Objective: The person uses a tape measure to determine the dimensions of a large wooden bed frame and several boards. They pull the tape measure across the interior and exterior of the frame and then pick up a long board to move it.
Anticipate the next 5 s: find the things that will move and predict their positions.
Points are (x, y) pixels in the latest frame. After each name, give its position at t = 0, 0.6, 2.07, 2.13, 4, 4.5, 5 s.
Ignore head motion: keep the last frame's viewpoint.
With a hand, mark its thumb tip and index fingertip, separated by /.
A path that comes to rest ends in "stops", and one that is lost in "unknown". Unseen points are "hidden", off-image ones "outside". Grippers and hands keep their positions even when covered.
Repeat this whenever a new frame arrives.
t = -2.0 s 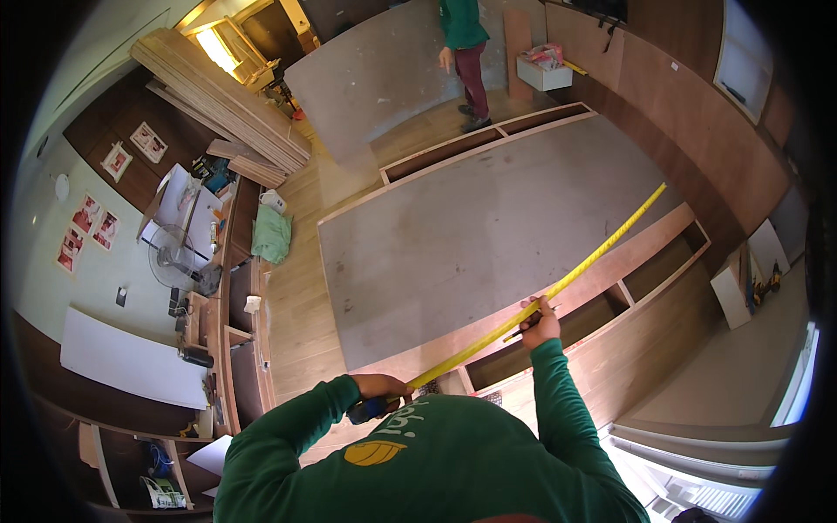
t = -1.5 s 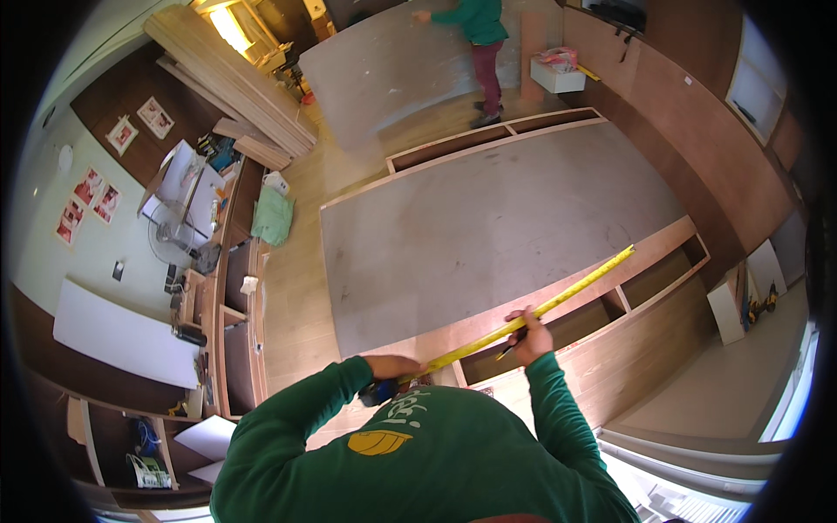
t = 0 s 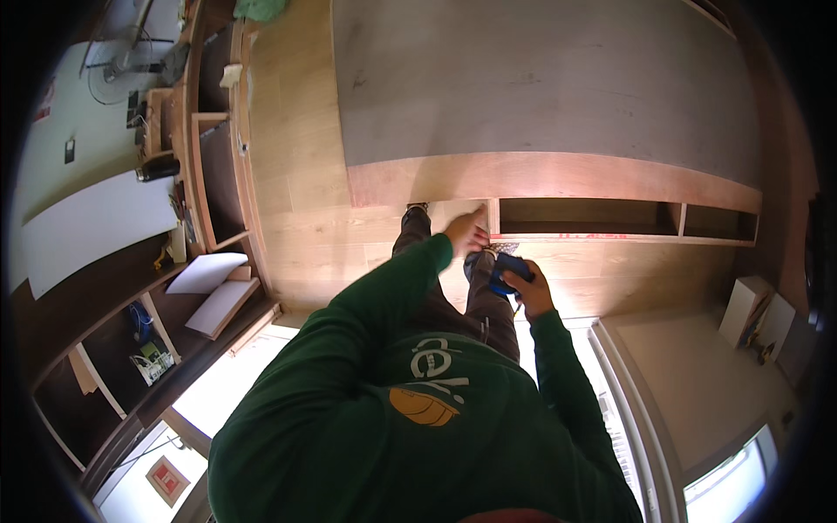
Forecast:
blue tape measure with yellow blade: (507, 273) (482, 295) (561, 339) (571, 342) (620, 360) (618, 451) outside
large thin gray-brown board: (549, 81) (475, 101) (559, 57) (573, 55) (475, 268) (373, 440) (336, 471)
pencil: hidden hidden (559, 368) (567, 371) (613, 379) (606, 471) outside
left hand: (476, 203)/(478, 219) (357, 173)/(356, 172) (367, 96)/(371, 94) (359, 84)/(365, 84) unknown
right hand: (506, 278)/(512, 266) (479, 300)/(488, 289) (562, 342)/(564, 335) (573, 344)/(574, 337) (634, 341)/(627, 347) (641, 446)/(637, 441) outside/(617, 517)

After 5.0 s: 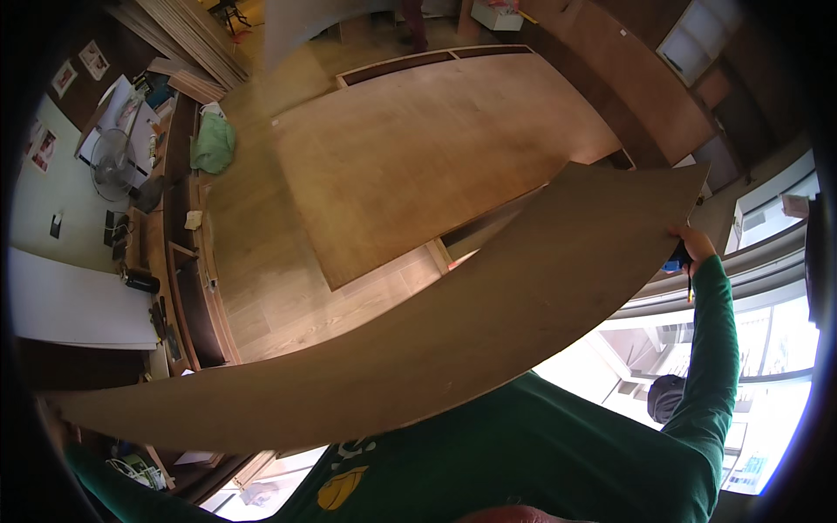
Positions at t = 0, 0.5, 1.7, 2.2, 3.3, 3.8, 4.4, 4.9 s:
blue tape measure with yellow blade: (675, 260) (670, 267) (637, 298) (641, 308) (632, 306) (635, 314) stops
large thin gray-brown board: (438, 337) (439, 341) (465, 307) (473, 302) (462, 309) (474, 313) (467, 317) (450, 322)
left hand: (60, 403)/(63, 401) (74, 388)/(78, 393) (90, 375)/(96, 379) (104, 361)/(108, 363) (96, 373)/(99, 373) (101, 366)/(105, 368) stops
right hand: (672, 225)/(671, 233) (671, 238)/(674, 246) (638, 276)/(638, 281) (641, 288)/(642, 294) (634, 283)/(634, 288) (639, 289)/(636, 297) (635, 294)/(635, 300) (635, 295)/(636, 301)

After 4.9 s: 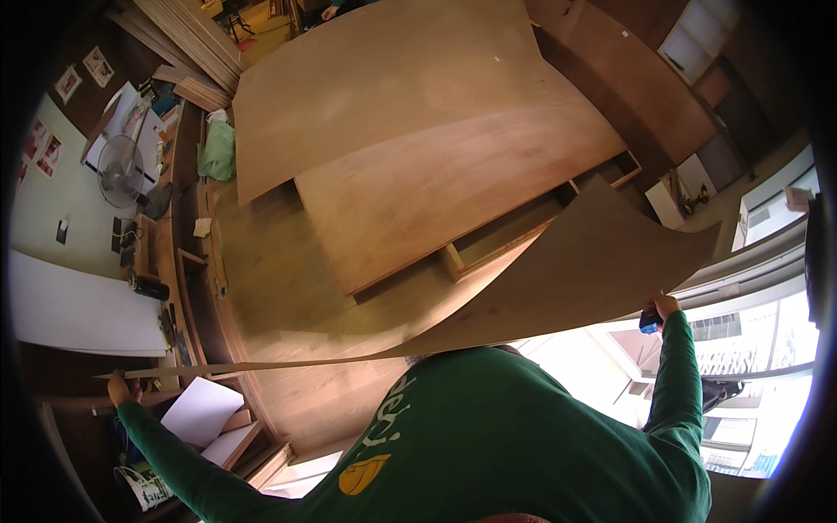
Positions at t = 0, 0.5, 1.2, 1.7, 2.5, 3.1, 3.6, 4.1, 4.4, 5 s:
blue tape measure with yellow blade: (650, 320) (652, 323) (648, 324) (648, 331) (668, 290) (680, 250) (684, 221) (676, 209) (681, 207) (676, 223)
large thin gray-brown board: (471, 324) (455, 328) (459, 326) (490, 319) (525, 329) (582, 271) (605, 255) (605, 251) (616, 247) (599, 248)
left hand: (120, 368)/(124, 371) (122, 363)/(126, 365) (124, 367)/(128, 367) (129, 373)/(133, 376) (138, 374)/(136, 377) (206, 370)/(195, 372) (228, 379)/(216, 383) (237, 380)/(223, 385) (244, 377)/(230, 383) (244, 376)/(239, 377)
right hand: (649, 296)/(650, 302) (653, 299)/(651, 304) (649, 302)/(648, 305) (653, 303)/(649, 312) (670, 260)/(670, 274) (682, 226)/(681, 237) (684, 199)/(682, 207) (680, 187)/(679, 195) (682, 187)/(685, 193) (681, 203)/(678, 207)

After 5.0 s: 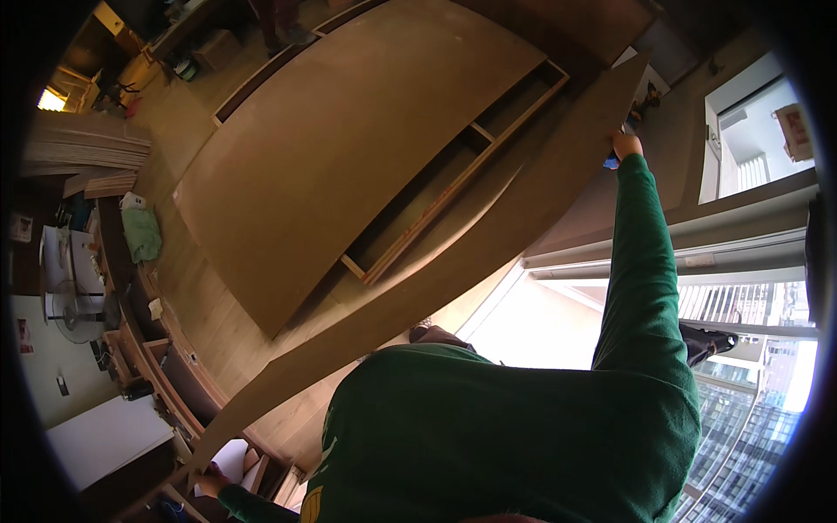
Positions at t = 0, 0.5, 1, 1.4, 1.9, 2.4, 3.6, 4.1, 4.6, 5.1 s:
blue tape measure with yellow blade: (611, 160) (617, 163) (631, 185) (635, 185) (618, 146) (624, 174) (601, 212) (599, 188) (593, 158) (605, 162)
large thin gray-brown board: (438, 284) (442, 268) (462, 255) (473, 251) (479, 235) (478, 249) (480, 242) (487, 237) (489, 217) (446, 241)
left hand: (197, 463)/(197, 461) (214, 468)/(220, 463) (222, 463)/(210, 457) (270, 418)/(265, 409) (228, 394)/(222, 385) (265, 422)/(260, 410) (287, 410)/(280, 414) (296, 394)/(294, 388) (310, 379)/(308, 371) (312, 369)/(311, 362)
right hand: (613, 131)/(609, 135) (622, 135)/(619, 141) (632, 161)/(633, 158) (634, 164)/(636, 160) (617, 115)/(616, 120) (624, 146)/(625, 149) (609, 171)/(603, 194) (607, 156)/(605, 166) (601, 132)/(600, 141) (614, 127)/(611, 130)

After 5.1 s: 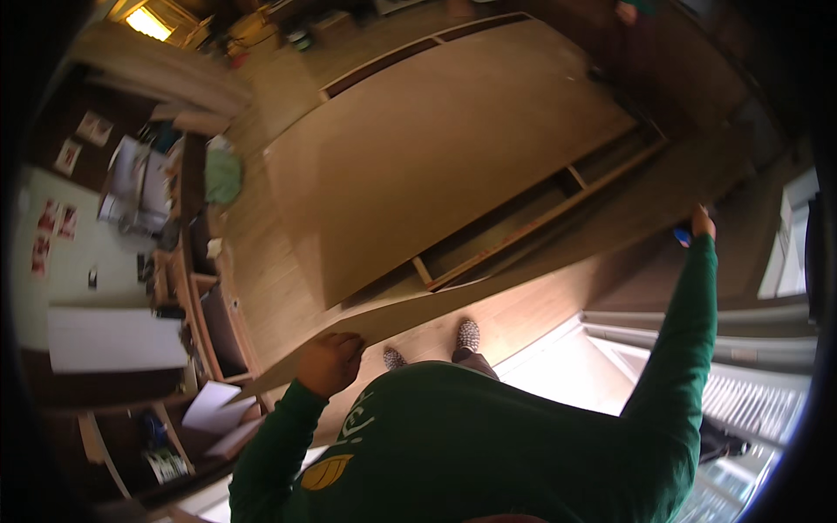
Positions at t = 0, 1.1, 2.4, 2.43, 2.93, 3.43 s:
blue tape measure with yellow blade: (683, 234) (478, 406) (362, 466) (359, 467) (383, 484) (385, 487)
large thin gray-brown board: (523, 271) (541, 330) (470, 403) (471, 401) (476, 378) (463, 372)
pencil: hidden (503, 409) hidden hidden hidden (404, 485)
left hand: (361, 350)/(362, 344) (428, 391)/(428, 381) (461, 463)/(467, 453) (460, 463)/(466, 453) (459, 459)/(465, 455) (448, 458)/(452, 452)
right hand: (697, 200)/(694, 204) (496, 400)/(489, 401) (357, 457)/(360, 459) (361, 458)/(364, 460) (390, 475)/(391, 478) (390, 481)/(392, 485)

